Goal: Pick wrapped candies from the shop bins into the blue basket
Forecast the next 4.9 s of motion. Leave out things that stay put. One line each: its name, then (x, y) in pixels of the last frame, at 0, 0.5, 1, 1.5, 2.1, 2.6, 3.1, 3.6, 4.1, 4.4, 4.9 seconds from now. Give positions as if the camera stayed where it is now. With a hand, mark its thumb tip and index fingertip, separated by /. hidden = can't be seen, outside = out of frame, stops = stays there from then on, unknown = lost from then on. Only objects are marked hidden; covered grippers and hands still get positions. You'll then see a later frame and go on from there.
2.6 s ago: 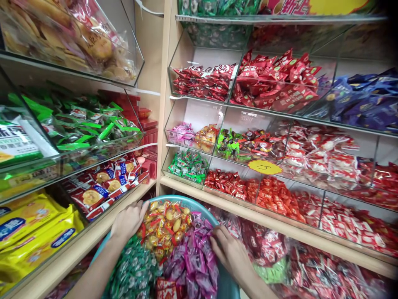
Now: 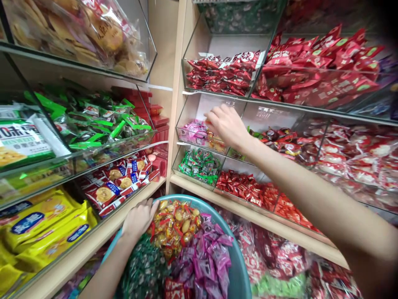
blue plastic basket: (175, 261) (176, 262) (176, 265) (175, 263) (176, 264) (177, 267) (178, 265) (178, 267) (178, 266) (178, 267) (177, 276)
gold candy in red-edged wrapper: (210, 127) (191, 198) (196, 204) (195, 209) (195, 209) (192, 215) hidden hidden hidden hidden hidden
right hand: (208, 123)/(206, 121) (197, 195)/(195, 191) (203, 203)/(200, 197) (199, 207)/(199, 202) (197, 217)/(195, 199) (195, 221)/(188, 207) (186, 225)/(174, 214) (181, 229)/(170, 220) (182, 231)/(170, 210) (178, 225)/(167, 207) (169, 277)/(166, 258)

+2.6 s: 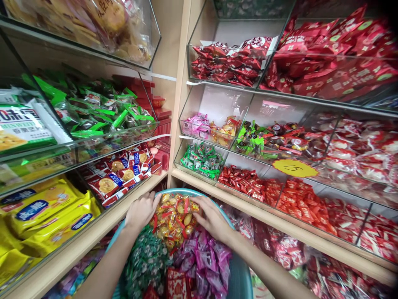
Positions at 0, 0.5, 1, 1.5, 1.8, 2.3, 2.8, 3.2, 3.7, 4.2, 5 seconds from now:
blue plastic basket: (178, 256) (179, 255) (179, 256) (178, 255) (179, 256) (178, 264) stops
right hand: (196, 213)/(189, 199) (187, 217)/(175, 206) (182, 220)/(171, 211) (183, 222)/(172, 202) (179, 217)/(168, 199) (170, 265)/(167, 247) (161, 281)/(160, 264) (169, 261)/(165, 247) (162, 277)/(159, 257) (185, 227)/(183, 209) (174, 232)/(173, 216)

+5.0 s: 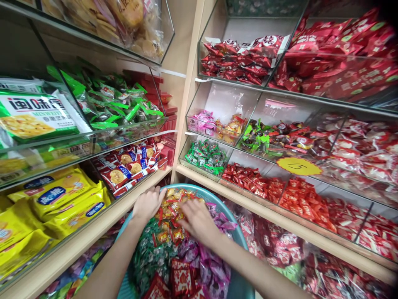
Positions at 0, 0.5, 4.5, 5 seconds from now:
right hand: (179, 223)/(179, 209) (166, 240)/(162, 239) (215, 110)/(218, 107) unknown

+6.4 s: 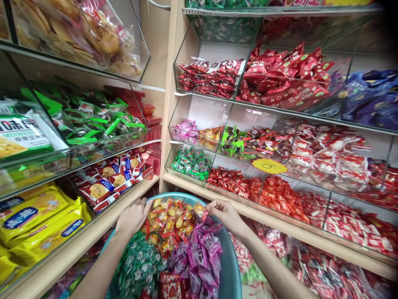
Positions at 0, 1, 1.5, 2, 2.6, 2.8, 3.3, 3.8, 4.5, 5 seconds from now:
blue plastic basket: (169, 259) (168, 249) (168, 252) (168, 252) (167, 250) (165, 243) (168, 232) (165, 247) (167, 253) (171, 276)
gold candy in red-edged wrapper: (200, 211) (192, 212) (194, 215) (188, 207) (180, 205) (178, 205) (180, 204) (180, 205) (179, 204) hidden
left hand: (151, 203)/(146, 202) (145, 206)/(148, 199) (147, 205)/(148, 200) (150, 204)/(146, 200) (146, 206)/(148, 199) (143, 209)/(149, 199) (137, 212)/(149, 200) (144, 207)/(148, 200) (150, 204)/(146, 201) (155, 202)/(150, 204)
right hand: (207, 207)/(209, 212) (199, 209)/(201, 213) (202, 212)/(203, 217) (194, 203)/(193, 205) (188, 203)/(185, 204) (186, 204)/(184, 206) (187, 205)/(185, 206) (188, 207)/(186, 207) (233, 234)/(233, 226) outside/(219, 291)

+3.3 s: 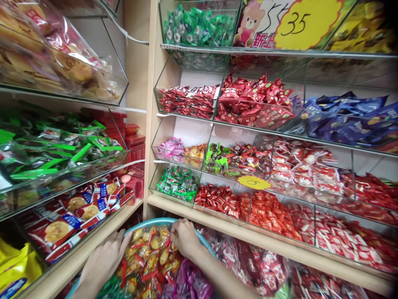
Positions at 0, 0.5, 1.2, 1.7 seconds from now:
blue plastic basket: (150, 272) (145, 297) outside outside
left hand: (112, 250)/(129, 232) (122, 243)/(127, 232) (129, 238)/(125, 233) (134, 235)/(130, 238)
right hand: (173, 235)/(171, 235) (174, 237)/(172, 237) (225, 269)/(224, 257) outside

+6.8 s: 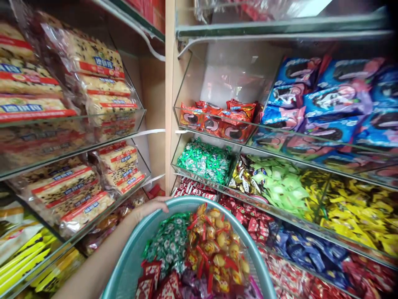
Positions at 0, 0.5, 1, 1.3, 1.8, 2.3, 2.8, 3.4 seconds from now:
blue plastic basket: (187, 266) (191, 263) (191, 258) (191, 256) (190, 264) (190, 262) (187, 273) (187, 257)
green wrapped candy: hidden hidden hidden hidden hidden (204, 159) (178, 222) hidden
left hand: (169, 212)/(180, 203) (189, 196)/(178, 205) (190, 195)/(179, 201) (189, 195)/(178, 202) (191, 193)/(180, 198) (190, 193)/(180, 199) (183, 194)/(177, 201) (180, 195)/(176, 201)

